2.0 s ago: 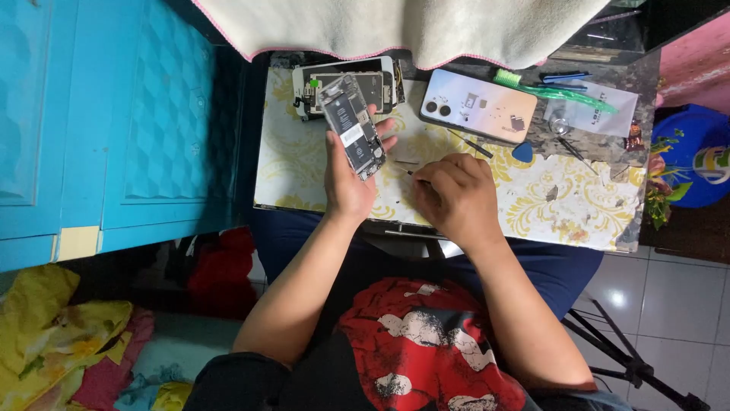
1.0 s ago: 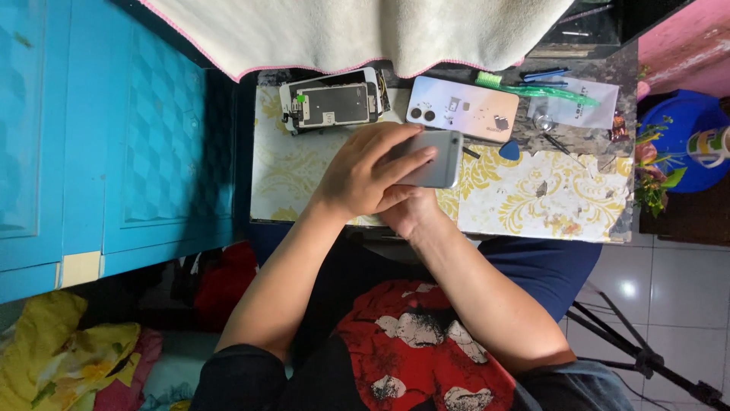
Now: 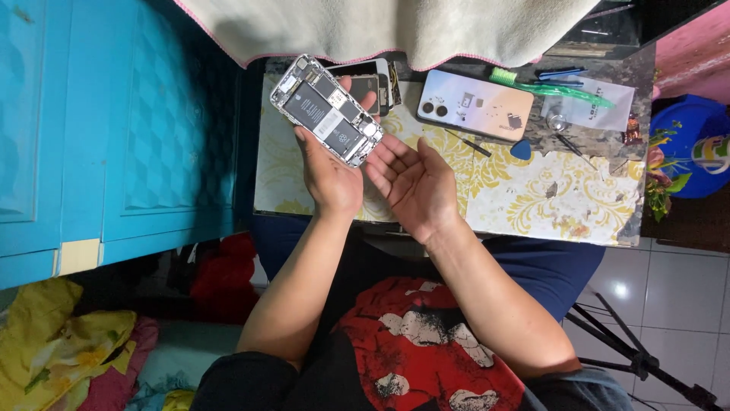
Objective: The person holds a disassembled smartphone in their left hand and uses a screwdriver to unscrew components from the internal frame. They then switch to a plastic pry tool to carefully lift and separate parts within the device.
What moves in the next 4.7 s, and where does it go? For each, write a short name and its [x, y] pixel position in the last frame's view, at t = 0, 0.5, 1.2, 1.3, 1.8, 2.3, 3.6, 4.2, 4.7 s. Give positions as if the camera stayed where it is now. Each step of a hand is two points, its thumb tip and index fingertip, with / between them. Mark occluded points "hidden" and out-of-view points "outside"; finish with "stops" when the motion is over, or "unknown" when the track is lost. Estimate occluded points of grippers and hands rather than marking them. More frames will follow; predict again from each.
opened smartphone with exposed battery: [326, 111] [305, 113] [330, 133] stops
small black precision screwdriver: hidden hidden [415, 167] [415, 167] [415, 167] [415, 167] [421, 167] [395, 174] [392, 175]
left hand: [298, 135]/[317, 84] [276, 140]/[295, 86] [300, 151]/[316, 114] [303, 151]/[318, 115] [308, 147]/[332, 108] [308, 145]/[332, 107] [310, 146]/[326, 109] stops
right hand: [421, 139]/[382, 138] [390, 166]/[381, 133] [443, 132]/[437, 104] [456, 120]/[452, 103] [469, 100]/[476, 63] [464, 101]/[468, 67] [429, 169]/[434, 168] [404, 176]/[406, 175] [399, 178]/[400, 171]

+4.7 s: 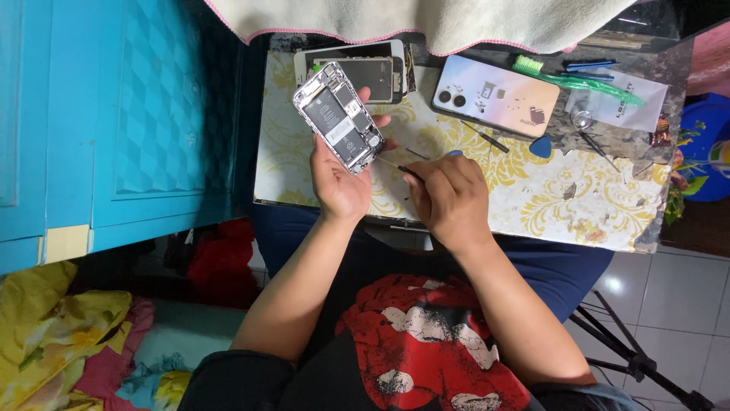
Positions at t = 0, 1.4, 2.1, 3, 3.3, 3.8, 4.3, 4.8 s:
small black precision screwdriver: [403, 169] [390, 165] [389, 157] [379, 152] [376, 149] [376, 147] [380, 149] [456, 117]
right hand: [409, 173]/[411, 165] [394, 165]/[398, 168] [392, 156]/[388, 151] [377, 160]/[379, 149] [372, 158]/[372, 151] [379, 156]/[382, 128] [387, 154]/[391, 129] [461, 123]/[476, 122]

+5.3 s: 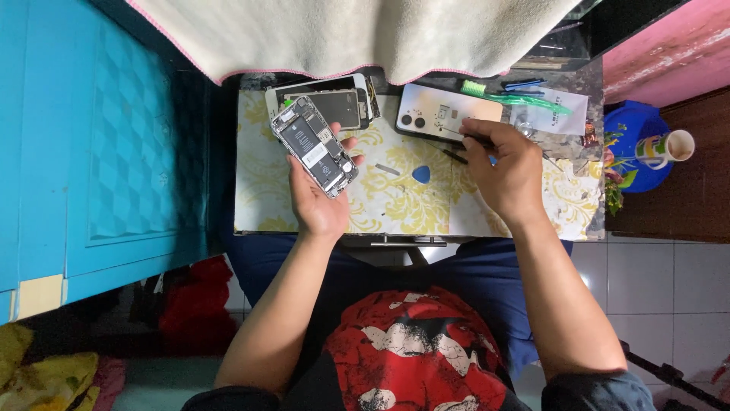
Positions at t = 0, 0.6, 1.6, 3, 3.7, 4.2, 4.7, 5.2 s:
small black precision screwdriver: [468, 137] [447, 137] [455, 133] [450, 127] [442, 126] [470, 122] [477, 134] [505, 118]
right hand: [473, 141]/[467, 124] [404, 163]/[428, 116] [416, 160]/[435, 118] [414, 161]/[428, 113] [407, 160]/[421, 109] [442, 106]/[446, 108] [453, 118]/[450, 117] [488, 106]/[469, 112]

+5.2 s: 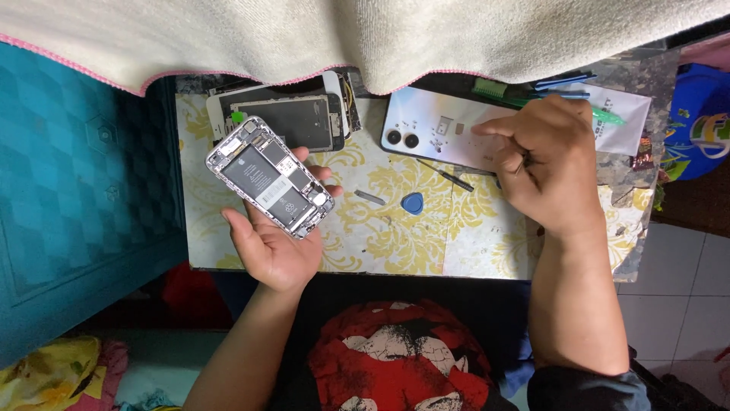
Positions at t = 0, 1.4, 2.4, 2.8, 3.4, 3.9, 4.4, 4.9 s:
small black precision screwdriver: [526, 159] [490, 168] [462, 165] [481, 171] [464, 201] [451, 222] [396, 241] [377, 267]
left hand: [225, 216]/[261, 152] [226, 214]/[260, 152] [224, 215]/[260, 153] [228, 213]/[273, 150] [263, 210]/[247, 169] [297, 220]/[251, 166] [283, 225]/[252, 160] [284, 225]/[257, 160]
right hand: [504, 146]/[478, 137] [479, 145]/[448, 127] [456, 153]/[423, 129] [448, 134]/[470, 143] [471, 211]/[463, 204] [448, 221]/[440, 193] [398, 242]/[387, 235] [372, 260]/[364, 252]

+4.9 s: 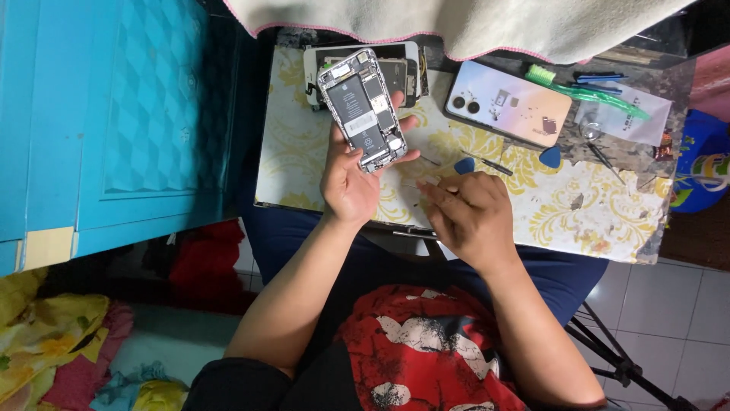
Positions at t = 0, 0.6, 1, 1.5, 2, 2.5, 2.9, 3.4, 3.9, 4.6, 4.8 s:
opened smartphone with exposed battery: [363, 110] [360, 109] [360, 109] [359, 108] [362, 109] [365, 108] [365, 108] [363, 108] [379, 116] [384, 117] [387, 117]
small black precision screwdriver: [437, 202] [426, 178] [424, 187] [437, 179] [428, 163] [431, 159] [433, 158] [449, 158] [432, 169] stops
left hand: [363, 152]/[351, 92] [355, 143]/[347, 89] [356, 143]/[346, 90] [378, 156]/[353, 93] [386, 159]/[360, 96] [390, 157]/[359, 94] [395, 150]/[361, 94] [410, 148]/[366, 101] [415, 152]/[368, 107] [415, 151]/[376, 111] [418, 150]/[380, 111]
right hand: [433, 195]/[426, 189] [432, 183]/[433, 180] [427, 193]/[425, 187] [444, 182]/[445, 183] [431, 169]/[435, 170] [436, 166]/[440, 169] [437, 163]/[443, 167] [460, 162]/[456, 160] [441, 172]/[443, 175] stops

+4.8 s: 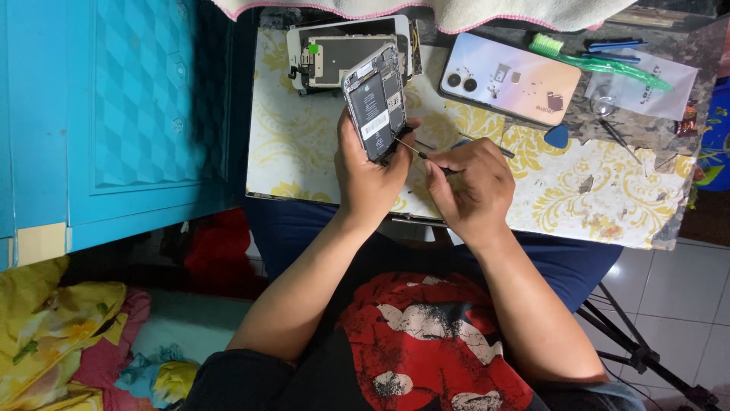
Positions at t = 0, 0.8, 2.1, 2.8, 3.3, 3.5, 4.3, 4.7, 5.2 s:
opened smartphone with exposed battery: [374, 103] [374, 99] [358, 95] [358, 96] [357, 95] [357, 95] [361, 97] stops
small black precision screwdriver: [423, 155] hidden [413, 124] [413, 124] [413, 123] [413, 121] [402, 131] [409, 132] [409, 127]
left hand: [409, 136]/[366, 96] [399, 132]/[358, 91] [395, 148]/[347, 77] [395, 146]/[343, 76] [395, 148]/[343, 76] [394, 147]/[340, 77] [400, 144]/[349, 79] [402, 147]/[348, 78] [400, 150]/[346, 75]
right hand: [428, 159]/[433, 163] [412, 139]/[429, 159] [414, 131]/[428, 113] [414, 129]/[421, 114] [416, 126]/[429, 109] [411, 125]/[425, 106] [404, 136]/[408, 122] [404, 138]/[417, 126] [414, 135]/[419, 115]

